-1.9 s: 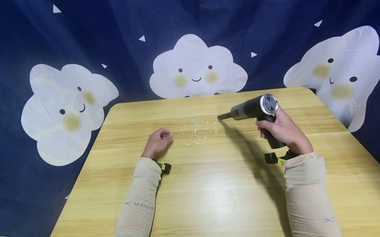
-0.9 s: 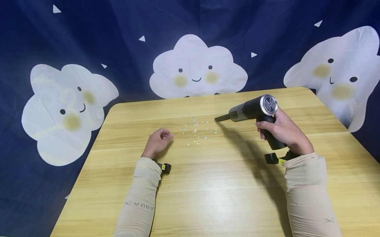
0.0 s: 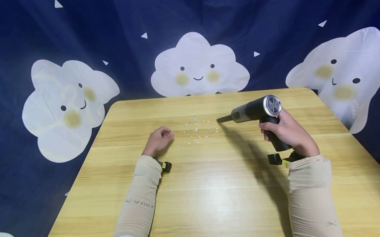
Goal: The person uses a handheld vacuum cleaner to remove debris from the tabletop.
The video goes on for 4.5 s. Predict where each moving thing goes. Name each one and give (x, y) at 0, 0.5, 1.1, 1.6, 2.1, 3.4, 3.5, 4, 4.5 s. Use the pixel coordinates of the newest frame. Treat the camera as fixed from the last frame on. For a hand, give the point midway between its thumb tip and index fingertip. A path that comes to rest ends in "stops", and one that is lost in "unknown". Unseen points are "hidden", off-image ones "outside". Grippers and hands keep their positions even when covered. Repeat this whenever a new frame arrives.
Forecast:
black handheld vacuum cleaner: (259, 112) (258, 112) (256, 111) (253, 111) (251, 112) (250, 112) (250, 112) (250, 112) (246, 112)
right hand: (258, 118) (256, 119) (254, 118) (252, 118) (251, 119) (249, 119) (249, 119) (249, 118) (246, 120)

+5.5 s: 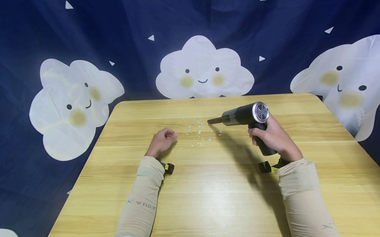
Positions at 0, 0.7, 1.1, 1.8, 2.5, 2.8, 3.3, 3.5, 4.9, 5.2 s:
black handheld vacuum cleaner: (248, 117) (246, 117) (245, 117) (241, 118) (241, 119) (241, 118) (241, 119) (240, 119) (250, 115) (253, 114)
right hand: (248, 123) (246, 124) (246, 125) (242, 125) (241, 126) (242, 125) (241, 125) (241, 125) (248, 120) (253, 118)

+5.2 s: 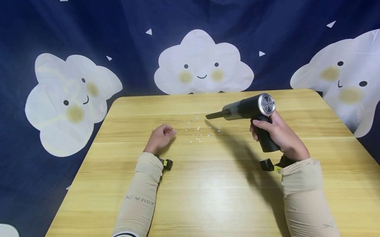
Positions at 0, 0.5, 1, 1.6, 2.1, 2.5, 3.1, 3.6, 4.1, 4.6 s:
black handheld vacuum cleaner: (252, 111) (260, 110) (258, 111) (257, 112) (256, 112) (257, 112) (258, 113) (260, 113) stops
right hand: (251, 115) (260, 112) (258, 113) (256, 114) (255, 114) (256, 115) (257, 115) (259, 116) stops

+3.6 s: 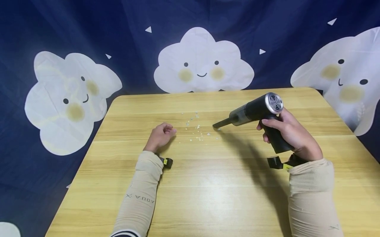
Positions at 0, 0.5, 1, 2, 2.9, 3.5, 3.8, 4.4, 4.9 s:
black handheld vacuum cleaner: (261, 112) (261, 112) (263, 112) (262, 111) (255, 114) (255, 115) (255, 116) stops
right hand: (260, 115) (260, 115) (262, 115) (262, 115) (254, 117) (253, 118) (253, 118) stops

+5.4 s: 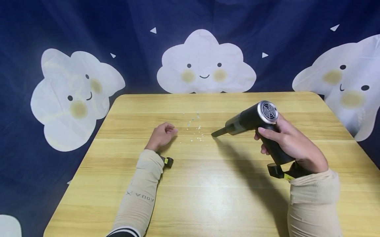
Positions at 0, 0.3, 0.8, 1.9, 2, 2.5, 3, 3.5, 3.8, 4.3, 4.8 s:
black handheld vacuum cleaner: (256, 120) (253, 121) (250, 123) (249, 123) (249, 123) (248, 123) (247, 123) (246, 122) (245, 121) (242, 122) (239, 123)
right hand: (256, 123) (254, 124) (251, 125) (250, 125) (250, 125) (249, 125) (248, 124) (246, 124) (245, 123) (242, 123) (239, 124)

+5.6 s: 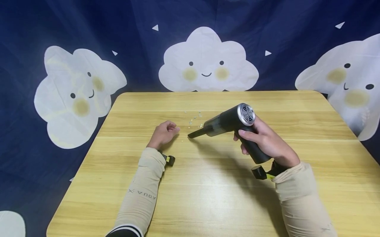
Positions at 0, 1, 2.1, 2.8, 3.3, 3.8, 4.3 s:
black handheld vacuum cleaner: (235, 122) (230, 125) (234, 122) (241, 119) stops
right hand: (235, 124) (230, 126) (234, 123) (241, 121) stops

